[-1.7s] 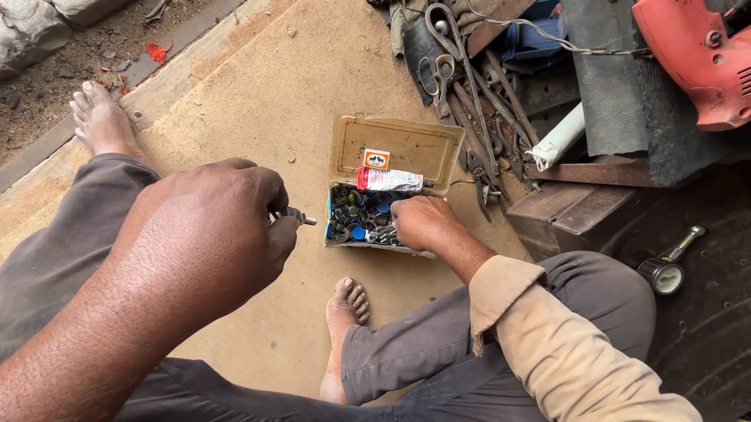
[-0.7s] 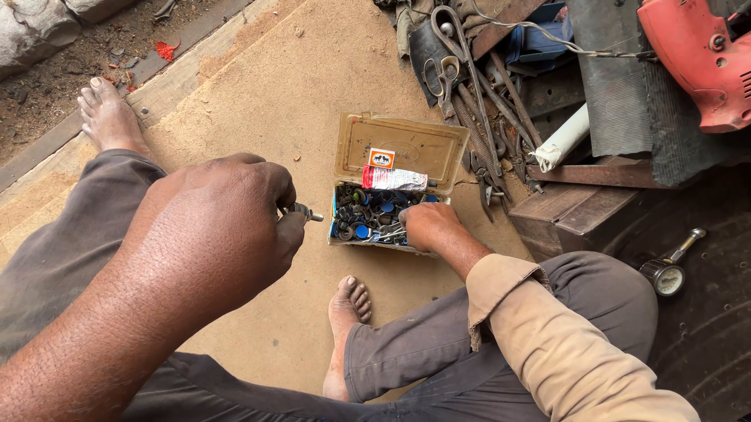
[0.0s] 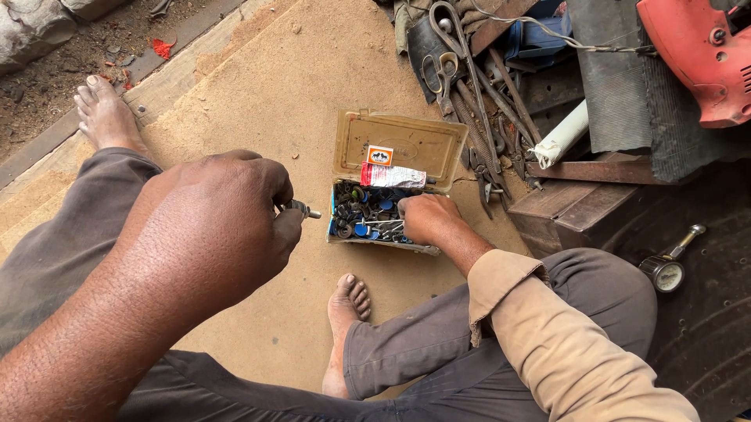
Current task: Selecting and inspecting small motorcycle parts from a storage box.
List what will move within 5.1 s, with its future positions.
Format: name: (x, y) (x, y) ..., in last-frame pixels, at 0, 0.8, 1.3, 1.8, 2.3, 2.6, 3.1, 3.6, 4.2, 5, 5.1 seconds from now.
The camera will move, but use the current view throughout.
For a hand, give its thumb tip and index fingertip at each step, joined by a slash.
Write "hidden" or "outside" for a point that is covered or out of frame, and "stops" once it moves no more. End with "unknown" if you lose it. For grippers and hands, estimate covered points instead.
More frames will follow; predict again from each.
thin metal rod: (380, 222) (390, 204) (386, 195) (388, 223) (374, 197) (382, 222) (383, 188) (395, 222) (397, 220) (405, 219) (405, 212)
right hand: (417, 222)/(406, 218) (405, 217)/(411, 218) (407, 200)/(410, 199) (415, 221)/(394, 220) (396, 202)/(385, 198) (414, 223)/(392, 221) (409, 195)/(397, 191) (426, 219)/(403, 216) (428, 219)/(410, 214) (435, 213)/(424, 209) (437, 214)/(422, 211)

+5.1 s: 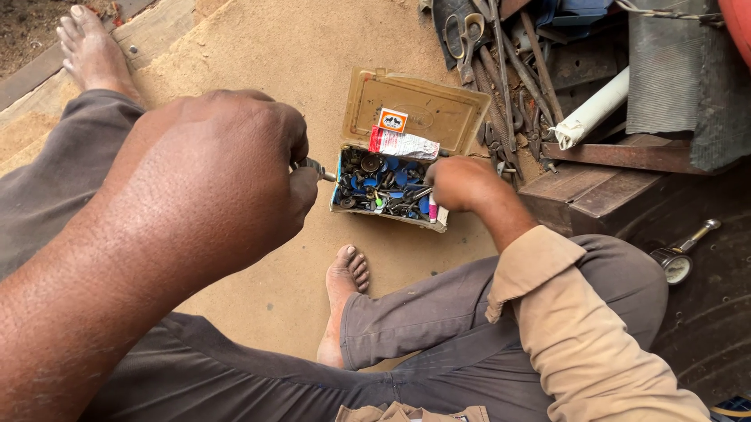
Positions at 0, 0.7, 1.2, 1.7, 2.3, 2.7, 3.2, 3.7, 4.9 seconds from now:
thin metal rod: (415, 188) (418, 192) (420, 179) (413, 196) (395, 172) (383, 162) (395, 176) (382, 173) (377, 169)
right hand: (449, 192)/(432, 188) (449, 188)/(449, 186) (447, 175)/(438, 174) (448, 196)/(432, 196) (426, 184)/(409, 177) (409, 170)/(400, 164) (423, 181)/(412, 177) (409, 180)/(395, 176) (403, 176)/(395, 172)

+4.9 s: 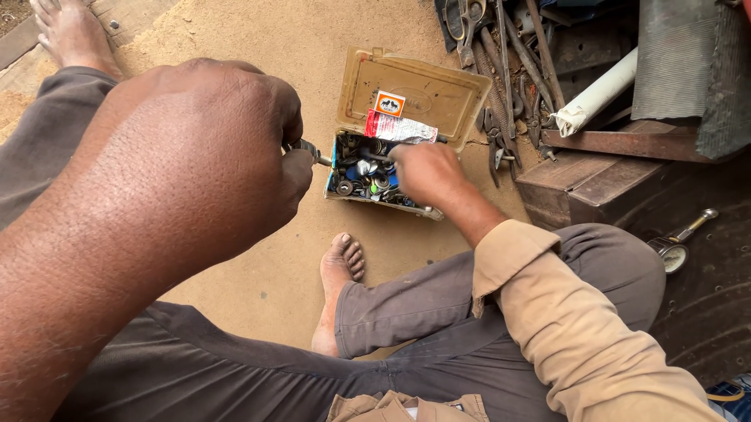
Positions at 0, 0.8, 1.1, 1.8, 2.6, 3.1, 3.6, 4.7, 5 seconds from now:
metal tyre valve stem: (313, 155) (315, 155) (314, 157) (314, 158) (324, 160) (400, 153) (448, 148) stops
thin metal rod: (377, 157) (381, 166) (366, 193) (367, 156) hidden hidden hidden hidden hidden
left hand: (295, 159)/(261, 152) (293, 158)/(262, 151) (295, 160)/(263, 150) (290, 160)/(258, 155) (278, 161)/(268, 146) (284, 163)/(279, 137) (351, 175)/(349, 165) (392, 188)/(384, 178) (385, 173)/(377, 167)
right hand: (404, 165)/(395, 160) (406, 169)/(400, 166) (389, 193)/(378, 193) (389, 161)/(389, 159) (356, 173)/(358, 170) (378, 171)/(379, 161) (454, 139)/(449, 140) (455, 138)/(451, 133) (454, 137)/(451, 133)

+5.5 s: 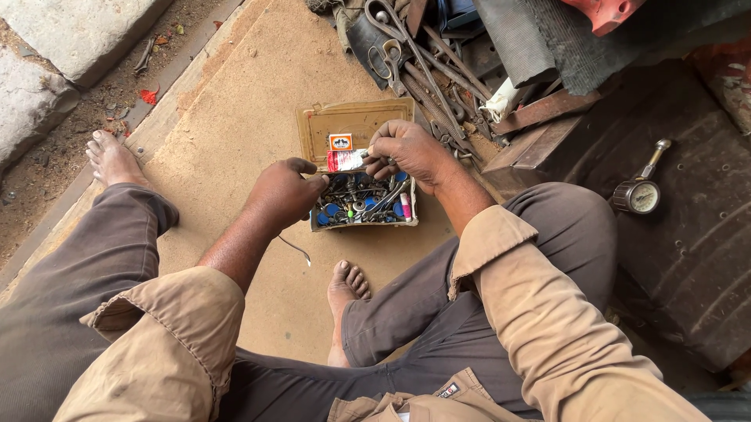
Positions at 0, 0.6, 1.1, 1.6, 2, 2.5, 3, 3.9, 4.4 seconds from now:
metal tyre valve stem: (370, 157) (368, 171) (372, 150) (381, 148) (398, 118) (373, 149) (362, 149) (355, 150) (352, 154)
left hand: (324, 181)/(311, 171) (317, 179)/(309, 171) (327, 211)/(309, 183) (352, 170)/(348, 165) (368, 148)/(349, 113) (368, 165)/(353, 135) (358, 164)/(354, 143) (350, 157)/(344, 151) (348, 159)/(340, 157)
right hand: (371, 148)/(373, 148) (368, 170)/(368, 167) (380, 129)/(366, 147) (393, 123)/(383, 155) (414, 99)/(402, 117) (387, 129)/(369, 154) (381, 137)/(364, 155) (369, 146)/(358, 159) (366, 156)/(358, 164)

